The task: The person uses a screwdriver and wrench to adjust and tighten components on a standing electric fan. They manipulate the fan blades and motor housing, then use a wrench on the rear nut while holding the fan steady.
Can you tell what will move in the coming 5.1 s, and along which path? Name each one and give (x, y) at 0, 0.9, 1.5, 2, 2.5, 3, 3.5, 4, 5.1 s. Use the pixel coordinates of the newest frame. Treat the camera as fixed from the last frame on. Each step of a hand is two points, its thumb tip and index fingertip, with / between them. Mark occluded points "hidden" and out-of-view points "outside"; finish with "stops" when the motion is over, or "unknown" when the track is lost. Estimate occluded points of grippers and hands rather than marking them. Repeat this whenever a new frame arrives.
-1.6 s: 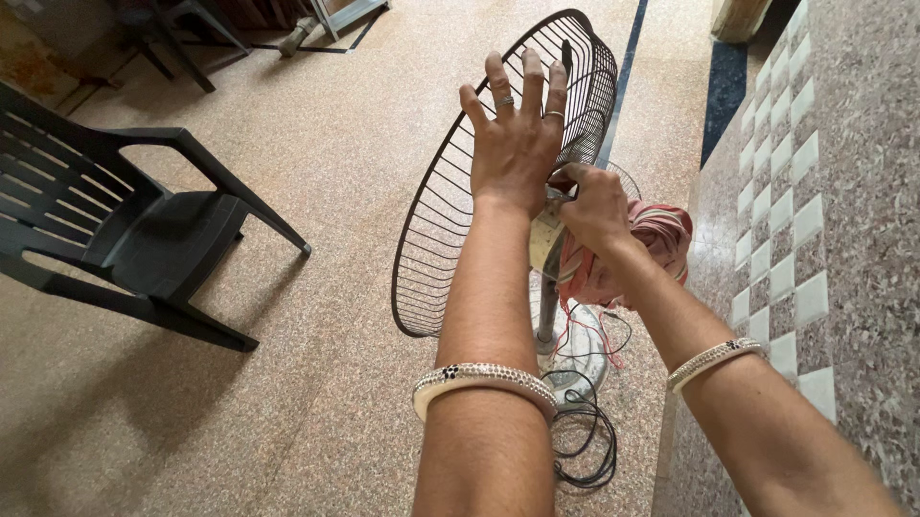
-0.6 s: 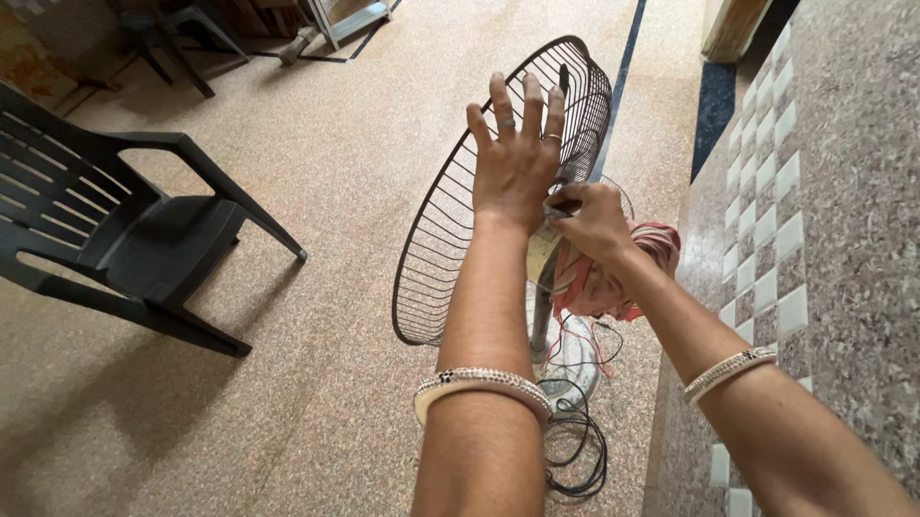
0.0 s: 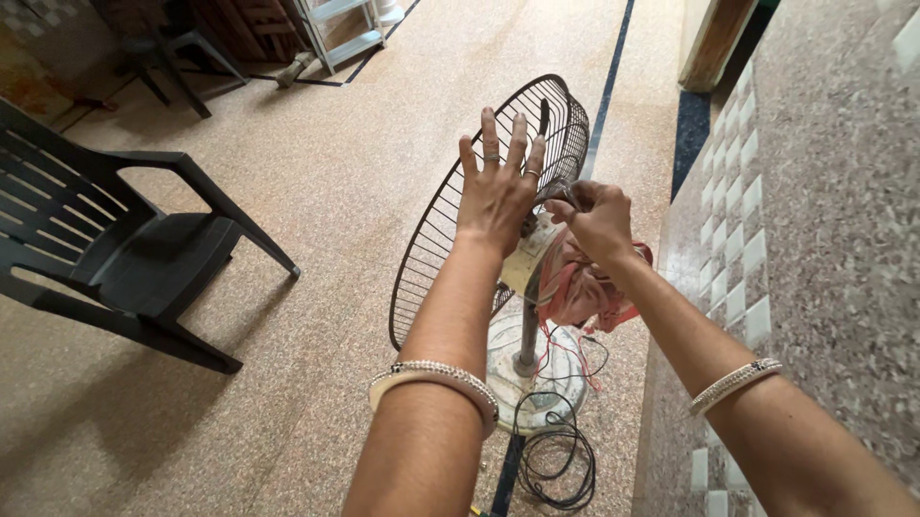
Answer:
small silver wrench: (571, 201) (571, 250) (542, 336) (521, 385) (480, 406) (462, 418) (436, 431) (413, 448) (446, 451)
silver open-ended wrench: hidden hidden (458, 450) (458, 450) (458, 450) (458, 450) (458, 450) (458, 450) (453, 427)
left hand: (497, 204)/(537, 140) (477, 279)/(524, 233) (475, 370)/(506, 335) (471, 419)/(491, 395) (444, 432)/(455, 411) (436, 434)/(436, 419) (414, 455)/(413, 438) (394, 467)/(395, 451) (412, 466)/(426, 434)
right hand: (548, 205)/(556, 201) (546, 270)/(548, 252) (515, 348)/(519, 345) (499, 399)/(505, 397) (466, 424)/(471, 419) (452, 430)/(455, 424) (429, 441)/(429, 439) (410, 456)/(410, 451) (437, 443)/(443, 438)

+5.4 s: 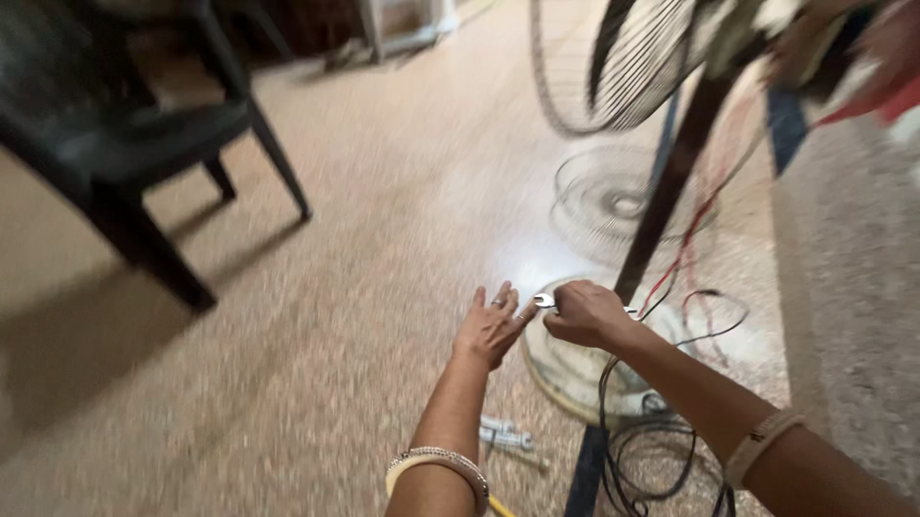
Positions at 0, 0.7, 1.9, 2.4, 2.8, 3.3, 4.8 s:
silver open-ended wrench: (579, 306) (755, 61) outside outside outside outside (721, 37)
left hand: (491, 349)/(536, 300) (632, 129)/(686, 75) outside outside outside outside outside
right hand: (552, 314)/(567, 315) (773, 96)/(767, 65) outside outside outside outside (732, 32)/(733, 36)

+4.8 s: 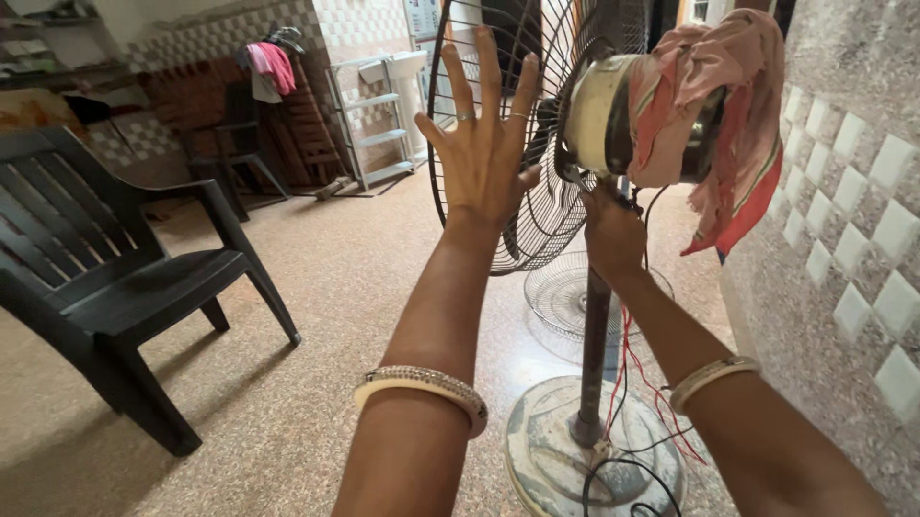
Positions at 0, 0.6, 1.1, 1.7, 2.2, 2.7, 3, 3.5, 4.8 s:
silver open-ended wrench: (589, 188) (589, 171) (586, 163) (600, 176) (601, 186) (602, 183) (598, 168) (589, 166) (594, 198)
right hand: (585, 194)/(590, 194) (602, 191)/(603, 185) (600, 171)/(606, 161) (613, 191)/(617, 189) (591, 191)/(602, 187) (596, 196)/(611, 201) (607, 178)/(622, 171) (601, 171)/(606, 163) (598, 210)/(609, 210)

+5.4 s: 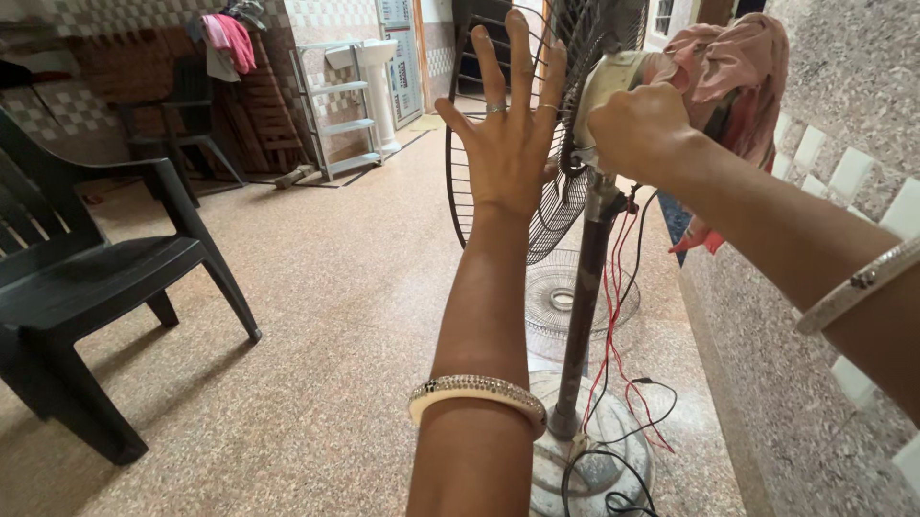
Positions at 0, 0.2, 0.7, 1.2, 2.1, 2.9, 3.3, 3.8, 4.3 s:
silver open-ended wrench: (597, 154) (595, 154) (592, 157) (605, 161) (610, 179) (623, 176) (611, 158) (600, 165) (604, 167)
left hand: (553, 168)/(556, 42) (556, 168)/(557, 39) (553, 168)/(557, 39) (559, 165)/(565, 40) (563, 168)/(569, 44) (558, 167)/(569, 37) (560, 173)/(566, 41) (510, 135)/(568, 40) (555, 161)/(565, 45)
right hand: (610, 160)/(621, 144) (601, 147)/(610, 145) (608, 154)/(610, 144) (607, 164)/(618, 161) (606, 184)/(608, 174) (618, 185)/(621, 181) (628, 160)/(636, 150) (623, 168)/(632, 171) (613, 176)/(619, 177)

